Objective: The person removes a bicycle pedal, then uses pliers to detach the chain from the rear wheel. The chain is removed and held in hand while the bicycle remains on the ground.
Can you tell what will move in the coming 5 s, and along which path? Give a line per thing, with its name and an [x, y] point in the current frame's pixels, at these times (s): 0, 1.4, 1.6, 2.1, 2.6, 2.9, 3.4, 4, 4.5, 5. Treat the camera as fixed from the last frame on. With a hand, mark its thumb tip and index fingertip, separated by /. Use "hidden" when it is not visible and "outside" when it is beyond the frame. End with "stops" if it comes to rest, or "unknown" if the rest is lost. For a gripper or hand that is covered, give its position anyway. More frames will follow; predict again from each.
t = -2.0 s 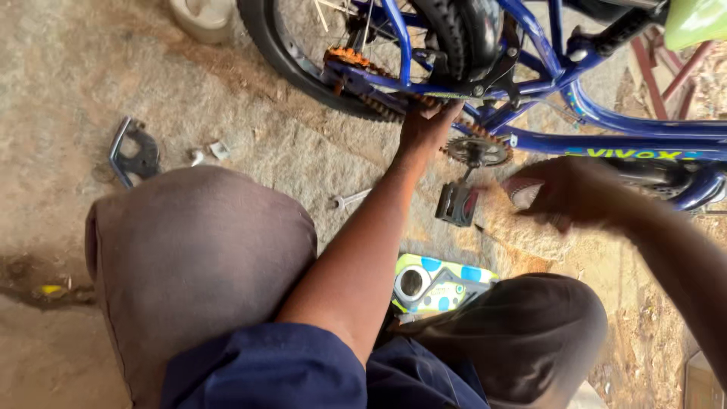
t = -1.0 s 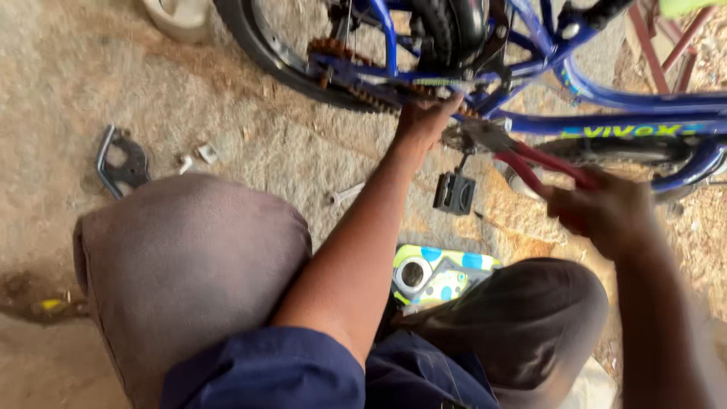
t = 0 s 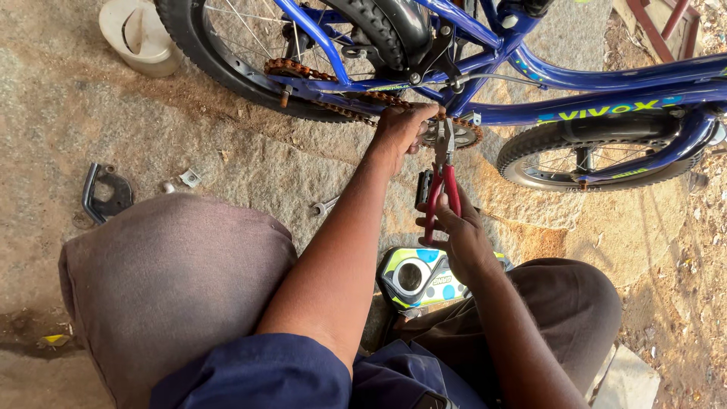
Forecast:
red-handled pliers: [443, 176] [425, 187] [438, 176] [432, 174] [427, 172] [429, 170] [426, 168] [429, 164] [432, 170] [411, 236]
rusty bicycle chain: [381, 100] [378, 97] [379, 97] [379, 97] [377, 97] [378, 97] [380, 100] [376, 99] [361, 109] [343, 132]
left hand: [436, 109]/[439, 116] [436, 104]/[431, 117] [437, 106]/[430, 118] [439, 108]/[431, 118] [440, 109]/[431, 122] [440, 109]/[433, 119] [436, 103]/[428, 111] [435, 103]/[425, 117] [436, 97]/[429, 113] [427, 97]/[417, 111]
right hand: [439, 198]/[439, 181] [430, 200]/[429, 183] [435, 191]/[436, 174] [433, 189]/[437, 169] [433, 184]/[436, 167] [433, 181]/[436, 165] [423, 187]/[432, 169] [414, 184]/[446, 151] [419, 195]/[428, 175] [461, 166]/[480, 152]

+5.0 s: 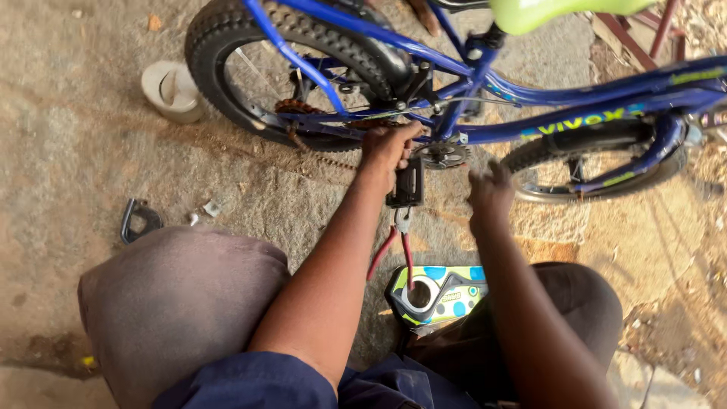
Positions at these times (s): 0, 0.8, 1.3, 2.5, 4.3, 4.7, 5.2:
rusty bicycle chain: [346, 159] [332, 152] [364, 169] [305, 149] hidden hidden hidden
left hand: [420, 124]/[412, 137] [402, 135]/[397, 147] [346, 120]/[344, 139] [214, 47]/[231, 41] unknown
right hand: [460, 185]/[478, 171] [409, 144]/[405, 137] [397, 126]/[393, 126] [354, 126]/[330, 134] outside outside outside

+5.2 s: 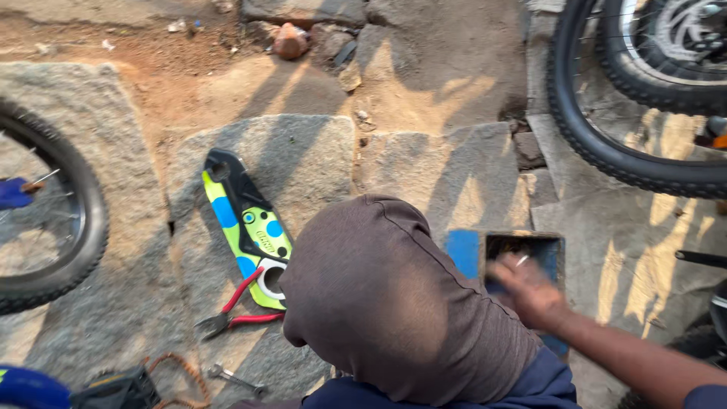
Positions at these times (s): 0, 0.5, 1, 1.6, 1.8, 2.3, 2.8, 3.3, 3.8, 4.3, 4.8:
right hand: [469, 293]/[467, 253] [492, 243]/[471, 222] [422, 211]/[402, 195] [386, 180]/[358, 172] [391, 171]/[362, 164] [406, 182]/[371, 171] outside outside outside outside outside

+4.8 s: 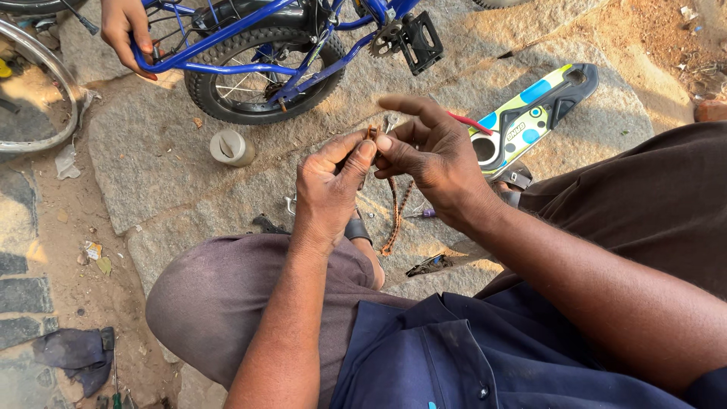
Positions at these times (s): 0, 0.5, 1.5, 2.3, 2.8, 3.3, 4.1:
rusty bicycle chain: [394, 214] [405, 205] [408, 191] [414, 223] [331, 141] [335, 152] [378, 195]
left hand: [372, 147]/[373, 133] [371, 148]/[380, 135] [382, 147]/[392, 146] [325, 148]/[329, 148] [329, 140]/[337, 144] [334, 143]/[335, 119] [367, 122]/[391, 126]
right hand: [384, 143]/[380, 119] [379, 149]/[374, 117] [396, 138]/[394, 124] [368, 166]/[362, 139] [356, 191]/[340, 164] [361, 166]/[364, 162] [406, 119]/[404, 105]

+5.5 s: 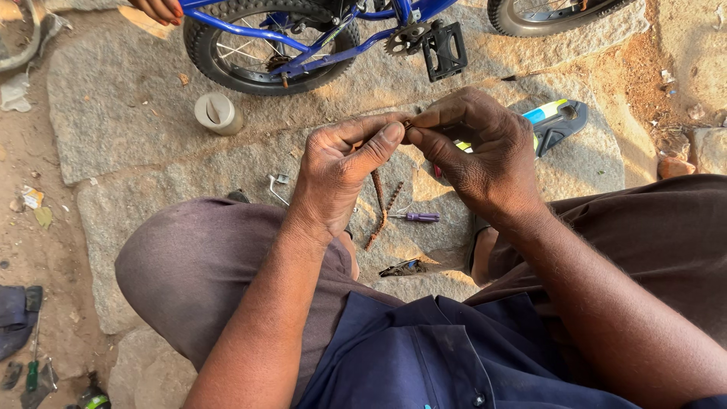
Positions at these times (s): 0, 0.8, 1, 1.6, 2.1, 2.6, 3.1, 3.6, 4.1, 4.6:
red-handled pliers: [437, 170] [437, 170] [437, 170] [405, 153] [444, 104] [397, 167] [406, 165] [407, 171] [408, 176] [405, 169]
rusty bicycle chain: [381, 204] [393, 112] [397, 116] [351, 172] [344, 193] [346, 181] [353, 181] [351, 184] [360, 185] [360, 188]
left hand: [396, 135]/[404, 122] [378, 128]/[388, 114] [384, 125]/[396, 114] [352, 89]/[362, 73] [321, 89]/[332, 71] [315, 100]/[329, 80] [325, 104]/[339, 82] [334, 114]/[344, 93] [332, 115]/[344, 93] [334, 114]/[345, 82]
right hand: [423, 133]/[429, 125] [472, 153]/[482, 139] [472, 160]/[476, 146] [416, 126]/[423, 135] [444, 160]/[450, 136] [451, 238]/[416, 220] [454, 203]/[412, 211] [444, 208]/[416, 225] [428, 214]/[420, 241] [433, 197]/[413, 223]

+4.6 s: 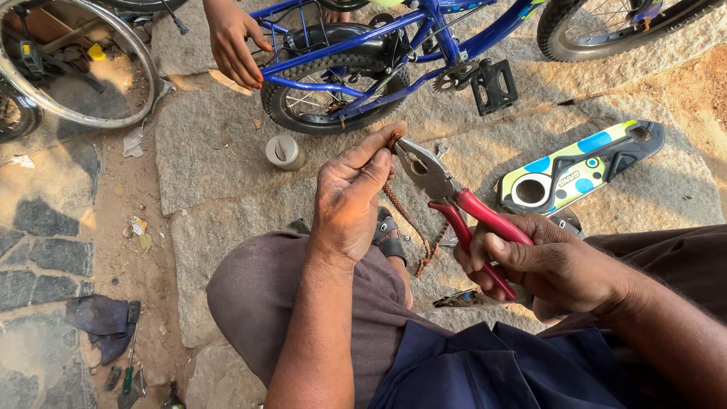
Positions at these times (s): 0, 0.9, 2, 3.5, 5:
red-handled pliers: [454, 204] [455, 184] [482, 225] [472, 261] [472, 261]
rusty bicycle chain: [411, 223] [416, 222] [426, 224] [550, 117] [425, 189]
left hand: [386, 157]/[396, 128] [393, 155]/[394, 126] [377, 171]/[378, 151] [426, 185]/[430, 176] [398, 170]/[402, 144]
right hand: [483, 231]/[464, 256] [467, 237]/[457, 203] [470, 234]/[478, 243] outside [451, 204]/[451, 188]

